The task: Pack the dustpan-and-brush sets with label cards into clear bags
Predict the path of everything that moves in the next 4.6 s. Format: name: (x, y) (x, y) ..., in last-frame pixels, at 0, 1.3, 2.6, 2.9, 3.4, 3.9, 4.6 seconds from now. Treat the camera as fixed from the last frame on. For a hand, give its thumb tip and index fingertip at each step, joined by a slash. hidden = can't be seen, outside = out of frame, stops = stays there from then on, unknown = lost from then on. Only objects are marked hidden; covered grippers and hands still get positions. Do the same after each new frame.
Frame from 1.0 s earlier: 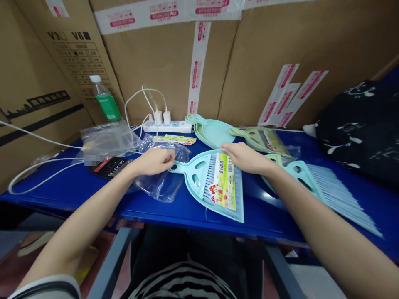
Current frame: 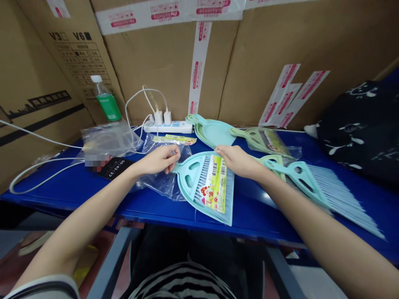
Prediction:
light blue dustpan-and-brush set with label card: (207, 182) (209, 175) (208, 179) (204, 181) (201, 181) (201, 181) (198, 174)
left hand: (181, 157)/(176, 161) (160, 148)/(161, 150) (163, 152)/(167, 150) (165, 152)/(168, 149) (162, 155)/(167, 152) (164, 159)/(167, 154) (158, 157)/(165, 153)
right hand: (218, 152)/(214, 161) (222, 149)/(220, 158) (218, 151)/(216, 160) (216, 151)/(213, 157) (216, 154)/(215, 158) (212, 153)/(212, 157) (210, 158)/(207, 149)

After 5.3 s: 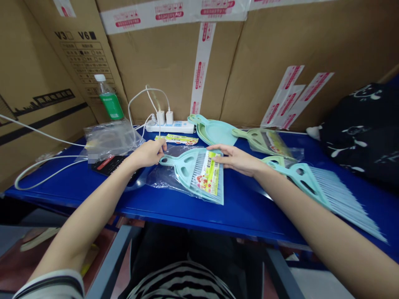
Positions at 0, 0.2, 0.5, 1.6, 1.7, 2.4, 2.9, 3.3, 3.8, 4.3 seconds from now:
light blue dustpan-and-brush set with label card: (199, 173) (199, 173) (198, 173) (194, 171) (194, 171) (192, 171) (191, 171) (189, 171) (185, 170) (184, 169)
clear plastic bag: (177, 172) (178, 172) (178, 172) (180, 172) (180, 172) (183, 174) (184, 174) stops
left hand: (159, 154)/(166, 153) (159, 155)/(165, 153) (159, 155)/(165, 154) (156, 153)/(162, 150) (156, 153)/(162, 150) (154, 153)/(161, 148) (153, 152)/(160, 148) (153, 150)/(158, 146) (150, 147)/(154, 143) (148, 147)/(153, 144)
right hand: (209, 159)/(203, 151) (208, 161)/(203, 156) (209, 157)/(201, 151) (211, 164)/(205, 145) (211, 164)/(205, 146) (211, 167)/(203, 149) (213, 170)/(202, 151) (214, 172)/(203, 150) stops

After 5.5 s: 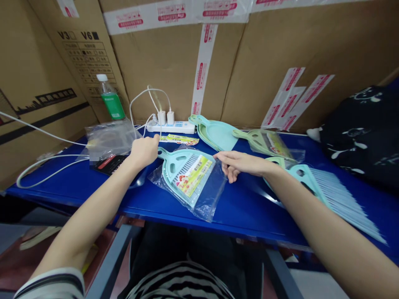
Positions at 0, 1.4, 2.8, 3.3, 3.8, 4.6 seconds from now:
light blue dustpan-and-brush set with label card: (186, 172) (186, 173) (189, 169) (190, 167) (192, 165) (198, 163)
clear plastic bag: (190, 181) (193, 185) (194, 181) (193, 178) (194, 176) (196, 170)
left hand: (154, 148)/(154, 142) (157, 147)/(160, 143) (170, 154)/(174, 150) (181, 160)/(180, 153) (184, 193)/(186, 156) (177, 178)/(194, 172)
right hand: (210, 160)/(209, 162) (211, 177)/(225, 174) (215, 186)/(229, 181) (214, 183)/(232, 181) (217, 184)/(233, 182) (219, 190)/(237, 190)

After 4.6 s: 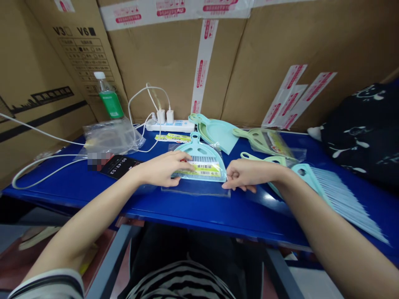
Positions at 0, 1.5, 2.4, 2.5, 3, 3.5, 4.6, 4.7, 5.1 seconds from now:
left hand: (177, 178)/(194, 172) (176, 183)/(179, 189) (179, 178)/(177, 179) (181, 175)/(178, 178) (182, 177)/(176, 178) (179, 180)/(175, 181) (183, 172)/(178, 174) (183, 171)/(178, 174) (175, 169)/(177, 170)
right hand: (219, 190)/(238, 190) (211, 168)/(224, 165) (215, 177)/(224, 181) (215, 177)/(225, 179) (215, 176)/(221, 177) (216, 176)/(222, 178) (217, 175)/(219, 174) (218, 174)/(218, 172) (220, 172)/(215, 168)

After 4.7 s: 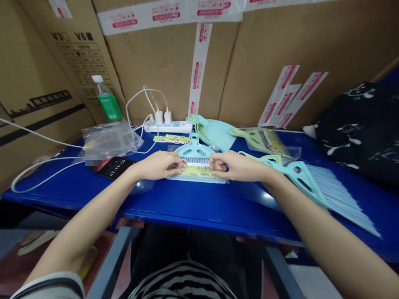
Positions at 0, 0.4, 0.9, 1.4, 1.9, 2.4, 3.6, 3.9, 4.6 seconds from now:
left hand: (180, 171)/(176, 174) (173, 170)/(175, 171) (173, 166)/(179, 172) (173, 166)/(183, 172) (185, 178)/(188, 172) (187, 178)/(192, 172) (176, 161)/(167, 169) (185, 164)/(170, 164) (184, 167)/(190, 168)
right hand: (215, 174)/(215, 171) (217, 172)/(211, 167) (220, 172)/(210, 169) (223, 172)/(204, 174) (222, 170)/(204, 170) (207, 169)/(197, 173) (212, 167)/(229, 174) (213, 166)/(222, 169) (205, 167)/(193, 170)

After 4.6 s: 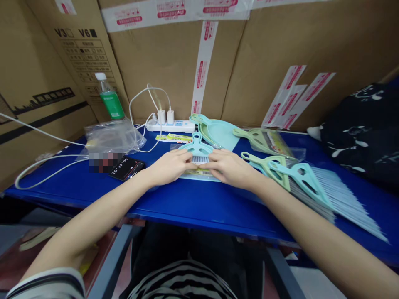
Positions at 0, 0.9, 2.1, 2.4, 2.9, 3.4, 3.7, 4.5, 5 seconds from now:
left hand: (187, 166)/(193, 168) (183, 166)/(192, 169) (185, 165)/(181, 167) (185, 167)/(193, 174) (183, 168)/(191, 173) (166, 165)/(175, 171) (163, 162)/(168, 171) (179, 170)/(186, 174) (180, 173)/(190, 177)
right hand: (208, 167)/(196, 169) (215, 170)/(204, 174) (219, 167)/(223, 174) (209, 172)/(204, 173) (213, 173)/(206, 174) (224, 172)/(217, 176) (233, 172)/(225, 178) (222, 169)/(214, 174) (216, 174)/(203, 174)

